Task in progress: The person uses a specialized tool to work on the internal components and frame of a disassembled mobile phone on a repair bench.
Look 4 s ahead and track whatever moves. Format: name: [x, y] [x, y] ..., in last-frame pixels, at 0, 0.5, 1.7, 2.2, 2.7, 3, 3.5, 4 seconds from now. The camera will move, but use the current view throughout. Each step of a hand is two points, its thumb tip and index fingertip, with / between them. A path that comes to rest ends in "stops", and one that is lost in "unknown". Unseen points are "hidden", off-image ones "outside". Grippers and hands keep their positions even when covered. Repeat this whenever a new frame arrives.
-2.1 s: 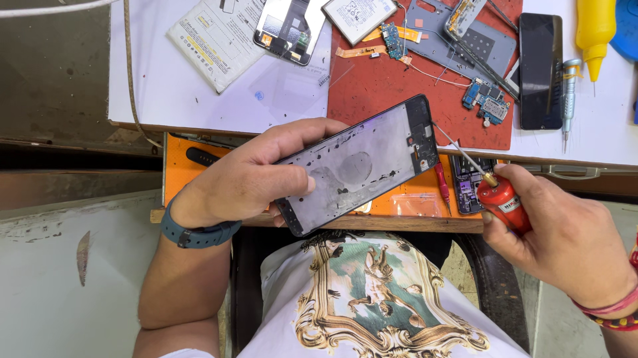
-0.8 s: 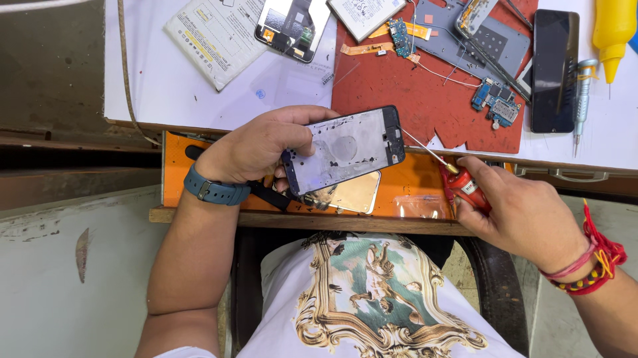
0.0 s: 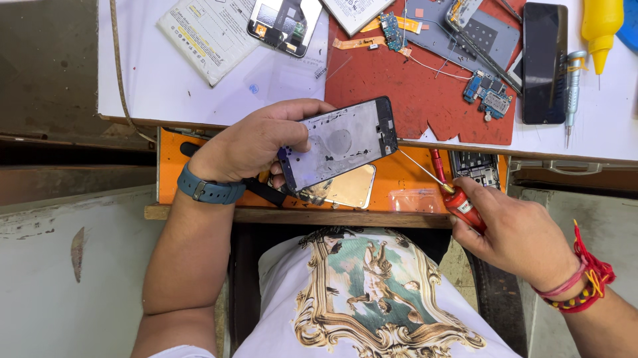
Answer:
black and silver phone frame: [337, 144] [344, 144] [366, 111] [357, 112] stops
red rotary glue remover tool: [464, 208] [458, 213] [444, 227] [418, 246] [430, 256] [433, 262] [446, 250] [432, 229]
left hand: [303, 141]/[337, 119] [313, 157]/[354, 121] [328, 118]/[325, 78] [377, 183]/[375, 170] [355, 212]/[338, 205] [335, 229]/[339, 202] [199, 101]/[203, 98] [307, 150]/[281, 89]
right hand: [452, 222]/[461, 180] [446, 227]/[450, 183] [438, 239]/[433, 199] [411, 265]/[404, 218] [431, 281]/[411, 230] [434, 295]/[417, 227] [439, 272]/[429, 216] [429, 242]/[416, 203]

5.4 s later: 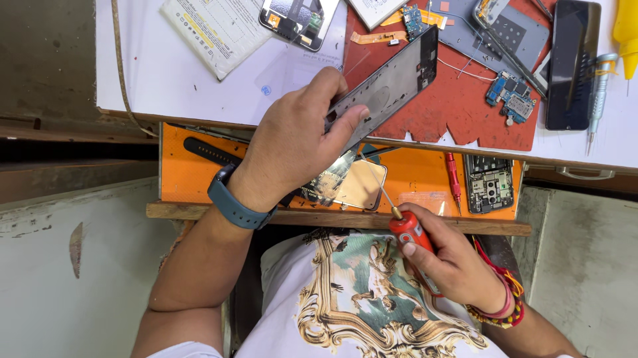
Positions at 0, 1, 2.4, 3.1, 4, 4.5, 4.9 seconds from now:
black and silver phone frame: [381, 95] [385, 89] [388, 91] [392, 87] [383, 90] stops
red rotary glue remover tool: [415, 241] [413, 238] [416, 241] [417, 241] [407, 238] [406, 220] [415, 197]
left hand: [365, 112]/[339, 98] [366, 125]/[345, 110] [378, 128]/[356, 130] [381, 130]/[359, 136] [374, 131]/[352, 137] stops
right hand: [406, 248]/[396, 212] [404, 242]/[398, 203] [409, 245]/[401, 209] [408, 243]/[399, 207] [401, 231]/[386, 207] [404, 211]/[388, 201] [415, 181]/[395, 177]

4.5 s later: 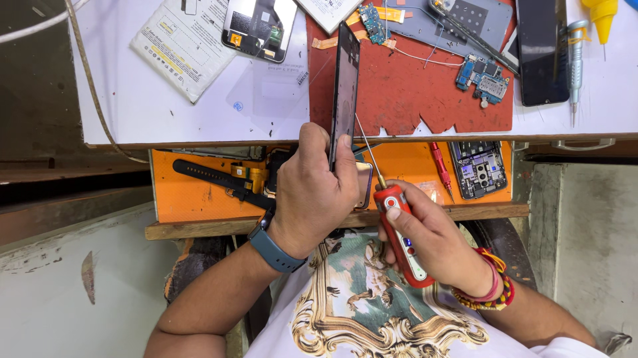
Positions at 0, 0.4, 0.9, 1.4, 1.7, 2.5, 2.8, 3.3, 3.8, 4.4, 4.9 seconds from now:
black and silver phone frame: [345, 97] [343, 96] [340, 94] [341, 93] [342, 93] [331, 128] stops
red rotary glue remover tool: [399, 221] [404, 197] [406, 172] [412, 198] [414, 240] [445, 208] [443, 205] [455, 203] [446, 186] [451, 193] [440, 175]
left hand: [348, 139]/[329, 147] [348, 139]/[328, 143] [347, 137]/[328, 142] [345, 136]/[326, 139] [344, 134]/[325, 138] [307, 114]/[293, 123] [308, 116]/[292, 122] [310, 116]/[291, 119] [309, 118]/[290, 121] stops
right hand: [394, 211]/[379, 202] [401, 181]/[383, 178] [405, 149]/[382, 154] [409, 175]/[385, 179] [416, 226]/[386, 213] [437, 203]/[424, 179] [436, 199]/[422, 177] [454, 188]/[427, 179] [442, 163]/[423, 174] [448, 169]/[423, 174] [433, 155]/[413, 156]

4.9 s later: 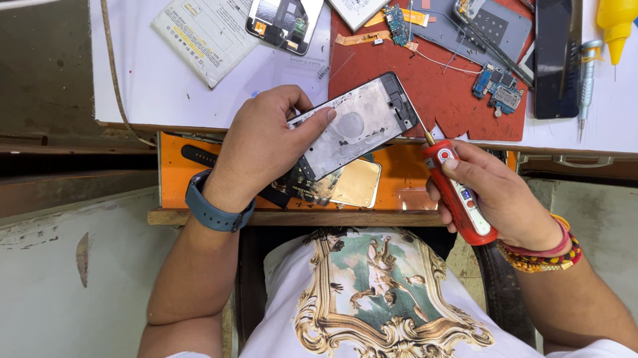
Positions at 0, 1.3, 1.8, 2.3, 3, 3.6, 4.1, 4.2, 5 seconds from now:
black and silver phone frame: [352, 126] [351, 125] [350, 124] [351, 124] [353, 126] [352, 113] stops
red rotary glue remover tool: [455, 180] [452, 206] [455, 219] [452, 208] [459, 210] [435, 230] [409, 235] [405, 237] [441, 232]
left hand: [331, 113]/[309, 117] [330, 112]/[310, 116] [331, 112]/[309, 115] [332, 113]/[309, 116] [333, 115]/[309, 118] [327, 97]/[307, 85] [361, 135]/[377, 149] [342, 132]/[365, 145] [339, 159]/[330, 82]
right hand: [450, 160]/[428, 160] [449, 197]/[433, 181] [451, 209]/[436, 188] [446, 198]/[432, 182] [453, 203]/[442, 186] [430, 234]/[421, 196] [400, 252]/[400, 198] [398, 254]/[400, 201] [448, 216]/[419, 201]

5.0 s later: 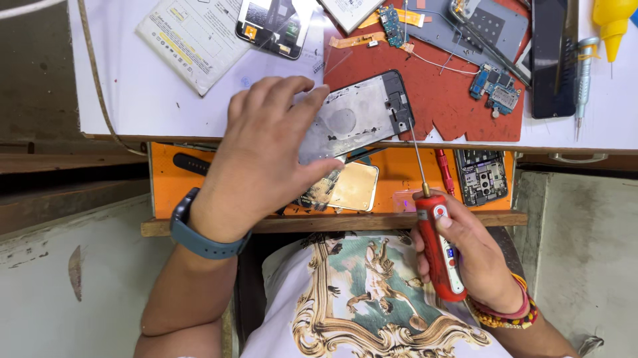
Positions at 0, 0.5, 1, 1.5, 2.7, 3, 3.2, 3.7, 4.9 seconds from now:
red rotary glue remover tool: [438, 234] [438, 225] [437, 226] [438, 227] [441, 231] [445, 221] [445, 216] [441, 196] [441, 223]
right hand: [444, 218]/[415, 203] [443, 209]/[418, 197] [437, 215]/[420, 192] [438, 218]/[422, 193] [442, 221]/[422, 198] [452, 204]/[423, 194] [451, 197]/[422, 188] [445, 177]/[419, 171] [436, 217]/[427, 194]

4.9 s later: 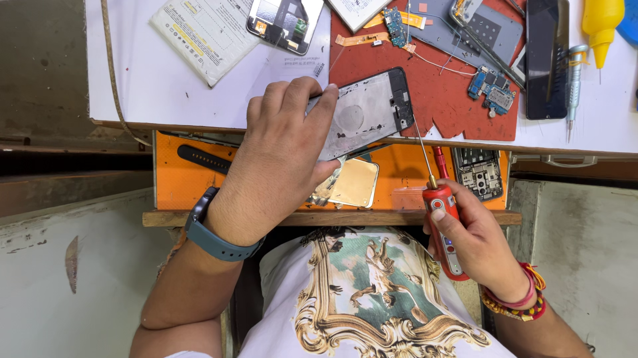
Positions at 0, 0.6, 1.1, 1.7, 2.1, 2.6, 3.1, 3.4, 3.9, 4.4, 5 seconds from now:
black and silver phone frame: [353, 116] [353, 116] [354, 117] [364, 138] [361, 128] stops
red rotary glue remover tool: [444, 219] [439, 205] [439, 197] [451, 208] [478, 192] [493, 197] [495, 198] [497, 199] [491, 196] [488, 196] [486, 193]
left hand: [337, 168]/[330, 89] [336, 167]/[331, 89] [336, 168]/[331, 89] [336, 175]/[351, 90] [316, 150]/[344, 112] [329, 154]/[352, 117] [328, 156]/[351, 117] [327, 152]/[351, 119] stops
right hand: [438, 213]/[429, 191] [430, 200]/[429, 172] [427, 193]/[423, 169] [441, 213]/[443, 175] [465, 206]/[475, 161] [476, 214]/[492, 168] [478, 216]/[495, 169] [480, 217]/[496, 167] [477, 212]/[491, 164] [473, 213]/[488, 167] [472, 210]/[485, 162]

